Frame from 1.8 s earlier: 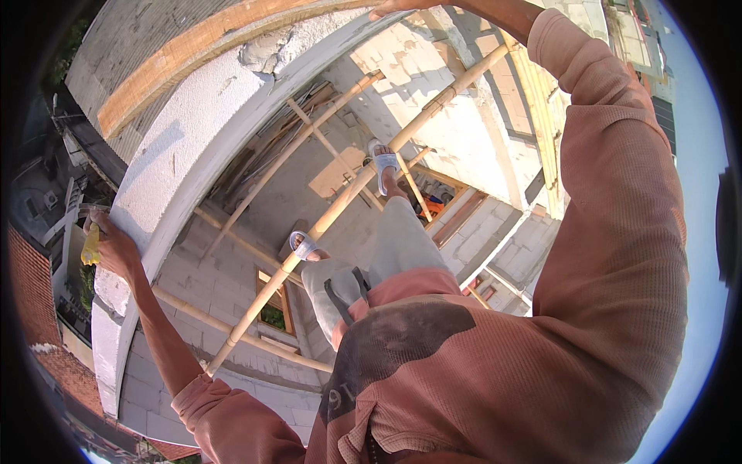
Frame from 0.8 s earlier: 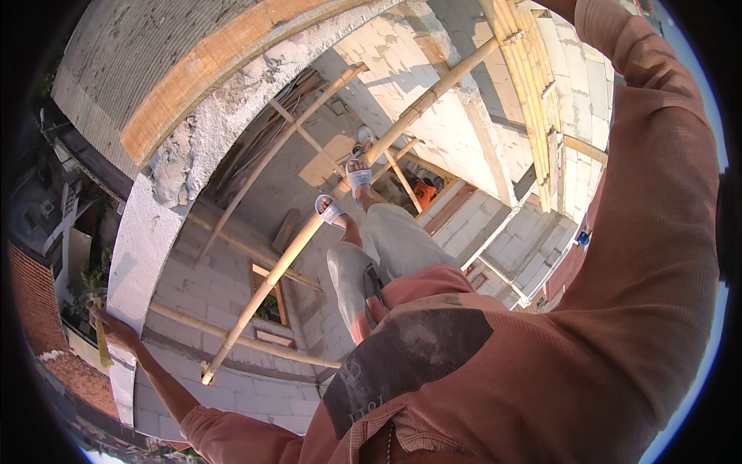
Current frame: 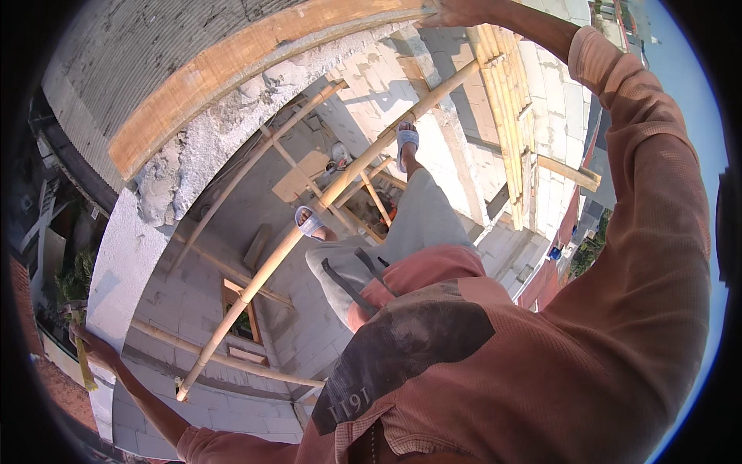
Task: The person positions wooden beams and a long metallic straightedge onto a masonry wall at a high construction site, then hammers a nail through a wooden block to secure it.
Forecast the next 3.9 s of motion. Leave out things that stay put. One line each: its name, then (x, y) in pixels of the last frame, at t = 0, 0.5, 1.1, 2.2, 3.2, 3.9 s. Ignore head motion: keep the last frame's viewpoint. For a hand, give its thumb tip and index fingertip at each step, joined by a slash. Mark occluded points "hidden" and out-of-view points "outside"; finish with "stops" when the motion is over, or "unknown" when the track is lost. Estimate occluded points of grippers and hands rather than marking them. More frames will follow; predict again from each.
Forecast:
wooden beam: (261, 44) (261, 44) (355, 5) (356, 11) (541, 107) (545, 90)
yellow-handled claw hammer: (81, 350) (80, 374) hidden outside outside outside
left hand: (74, 326)/(72, 321) (74, 341)/(68, 336) unknown
right hand: (428, 23)/outside (420, 21)/outside (391, 21)/outside (429, 40)/(417, 15) (553, 128)/(551, 114) (555, 110)/(550, 115)

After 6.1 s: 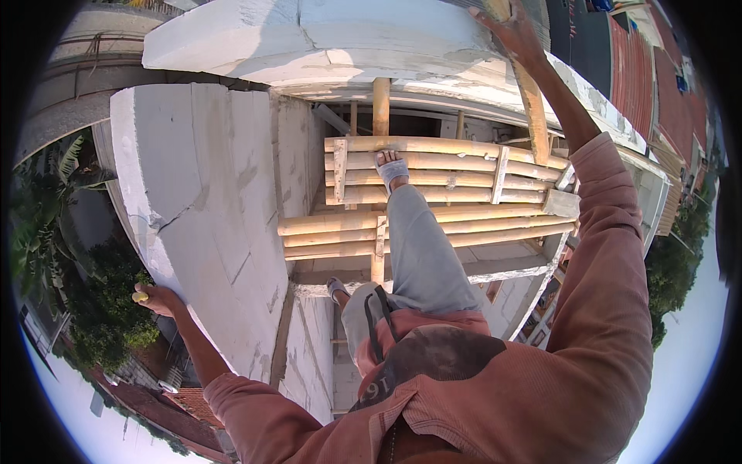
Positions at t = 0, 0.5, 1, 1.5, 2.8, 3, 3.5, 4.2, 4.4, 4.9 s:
wooden beam: (525, 81) (527, 60) (535, 78) (549, 100) (499, 14) (486, 6) (467, 12) (467, 10) (467, 3) outside
yellow-handled claw hammer: (143, 296) (145, 290) (146, 293) (140, 294) (151, 294) (157, 297) (159, 316) (151, 316) (153, 313) (155, 296)
left hand: (137, 276)/(143, 279) (142, 275)/(150, 282) (143, 276)/(154, 283) (141, 279)/(154, 284) (144, 277)/(162, 283) (149, 279)/(162, 286) (152, 292)/(165, 295) (142, 291)/(164, 289) (142, 285)/(166, 288) (136, 284)/(159, 286)
right hand: (491, 24)/(507, 7) (479, 29)/(503, 21) (486, 35)/(506, 19) (474, 28)/(498, 7) (478, 27)/(502, 18) (477, 31)/(500, 21) (481, 54)/(507, 38) (493, 65)/(512, 42) (492, 59)/(512, 42) (505, 48)/(515, 27)

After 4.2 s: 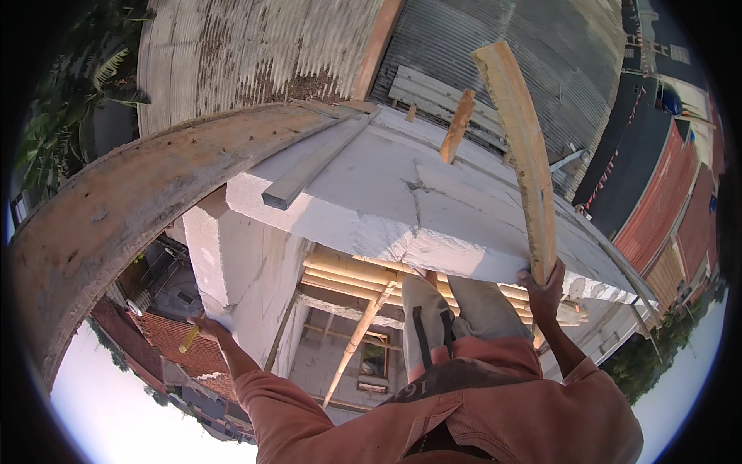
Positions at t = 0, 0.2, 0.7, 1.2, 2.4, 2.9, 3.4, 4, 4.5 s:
wooden beam: (537, 203) (539, 199) (560, 217) (545, 327) (313, 408) (319, 398) (349, 410) (314, 457) (339, 349)
yellow-handled claw hammer: (191, 335) (194, 334) (200, 325) (207, 338) (360, 404) (367, 390) (388, 383) (418, 368) (463, 289)
left hand: (187, 317)/(202, 310) (188, 313)/(204, 310) (187, 320)/(200, 312) (198, 349)/(192, 317) (340, 406)/(330, 376) (348, 389)/(336, 375) (379, 373)/(350, 375) (334, 401)/(334, 393) (367, 318)/(366, 325)
right hand: (521, 275)/(550, 255) (522, 275)/(549, 256) (536, 274)/(559, 253) (488, 352)/(509, 311) (378, 348)/(355, 330) (383, 347)/(376, 331) (384, 374)/(386, 386) (431, 377)/(438, 373) (477, 308)/(490, 299)

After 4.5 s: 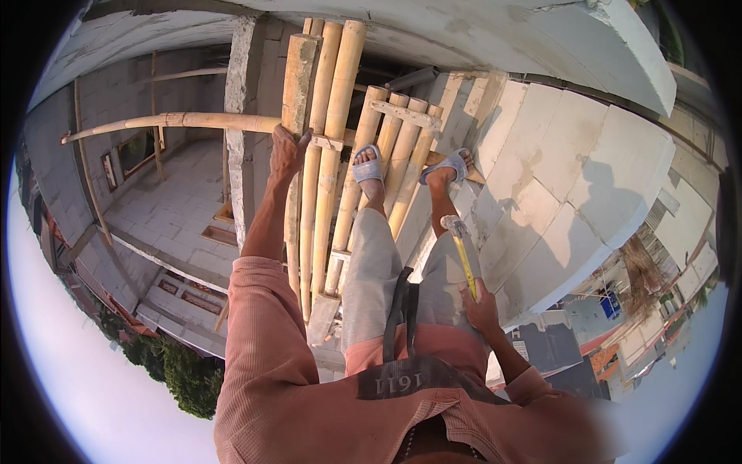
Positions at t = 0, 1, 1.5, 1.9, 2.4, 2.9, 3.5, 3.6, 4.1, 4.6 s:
wooden beam: (294, 114) (316, 174) stops
yellow-handled claw hammer: (465, 261) (467, 259) (545, 298) (596, 282) (581, 259) (575, 250) (581, 245) (579, 250) (587, 244) (582, 241)
left hand: (312, 132)/(286, 132) (337, 242)/(339, 246) (357, 324)/(360, 319) (346, 316)/(342, 305) (371, 261)/(372, 247) (406, 295)/(411, 275) (442, 298)/(448, 271) (452, 259)/(450, 233) (464, 223)/(462, 212) (418, 217)/(417, 206)
right hand: (461, 287)/(471, 292) (464, 280)/(471, 288) (528, 308)/(526, 312) (598, 276)/(586, 276) (581, 255)/(571, 252) (576, 247)/(568, 243) (578, 243)/(569, 241) (578, 245)/(568, 242) (585, 240)/(575, 236) (581, 236)/(573, 232)

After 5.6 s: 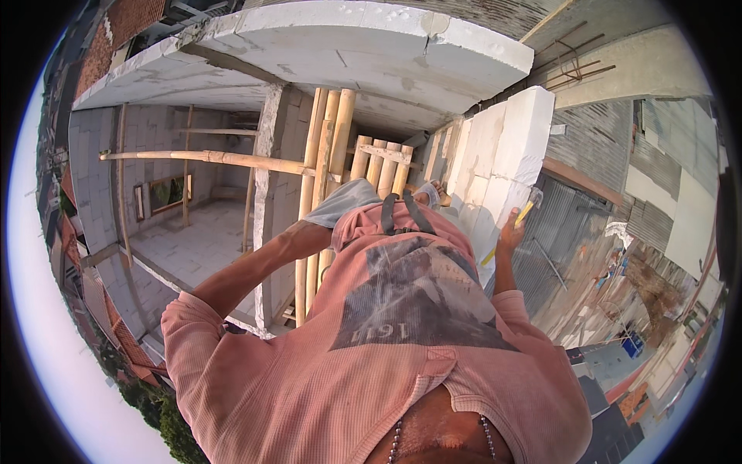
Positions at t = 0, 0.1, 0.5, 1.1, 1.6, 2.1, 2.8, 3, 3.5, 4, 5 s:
wooden beam: (321, 183) (321, 183) (321, 183) (321, 183) (321, 183) (321, 183) (321, 183) (321, 183) (320, 165) (315, 163) (384, 135)
yellow-handled claw hammer: (519, 218) (522, 219) (522, 220) (514, 205) (427, 175) (433, 173) (410, 158) (423, 134) (416, 118) (433, 118) (437, 127)
small bunch of nails: hidden hidden (307, 215) (363, 139) (395, 171) (399, 173) (352, 175) (343, 175) (330, 176) hidden hidden
left hand: (343, 233)/(351, 226) (326, 241)/(333, 234) (309, 202)/(320, 209) (356, 139)/(364, 131) (390, 154)/(400, 150) (385, 168)/(396, 158) (336, 151)/(338, 161) (326, 160)/(316, 168) (331, 167)/(312, 156) (325, 168)/(306, 162) unknown
right hand: (514, 208)/(512, 216) (516, 209)/(514, 217) (515, 209)/(513, 218) (499, 197)/(498, 199) (410, 178)/(411, 180) (418, 177)/(419, 178) (399, 159)/(403, 154) (410, 132)/(413, 132) (405, 118)/(408, 119) (447, 102)/(443, 113) (459, 110)/(455, 111)

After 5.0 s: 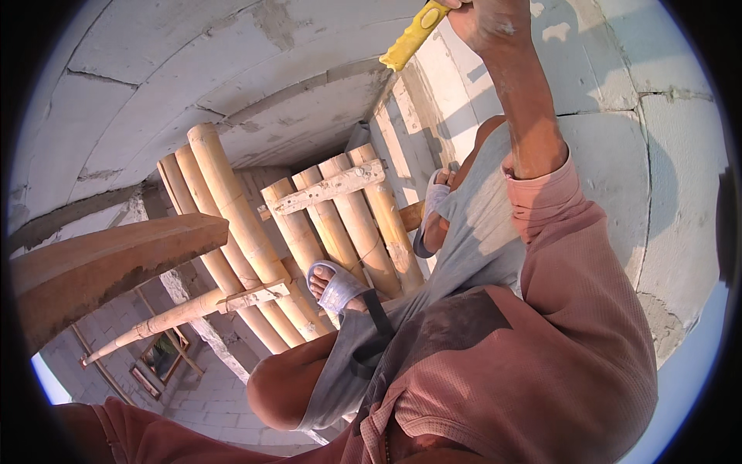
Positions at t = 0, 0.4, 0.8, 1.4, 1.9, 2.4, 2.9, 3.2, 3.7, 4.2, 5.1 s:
wooden beam: (329, 45) (365, 7) (430, 23) (439, 34) outside outside outside outside outside outside outside
yellow-handled claw hammer: (423, 26) (513, 27) (527, 17) (536, 1) outside outside (562, 7) outside outside outside outside

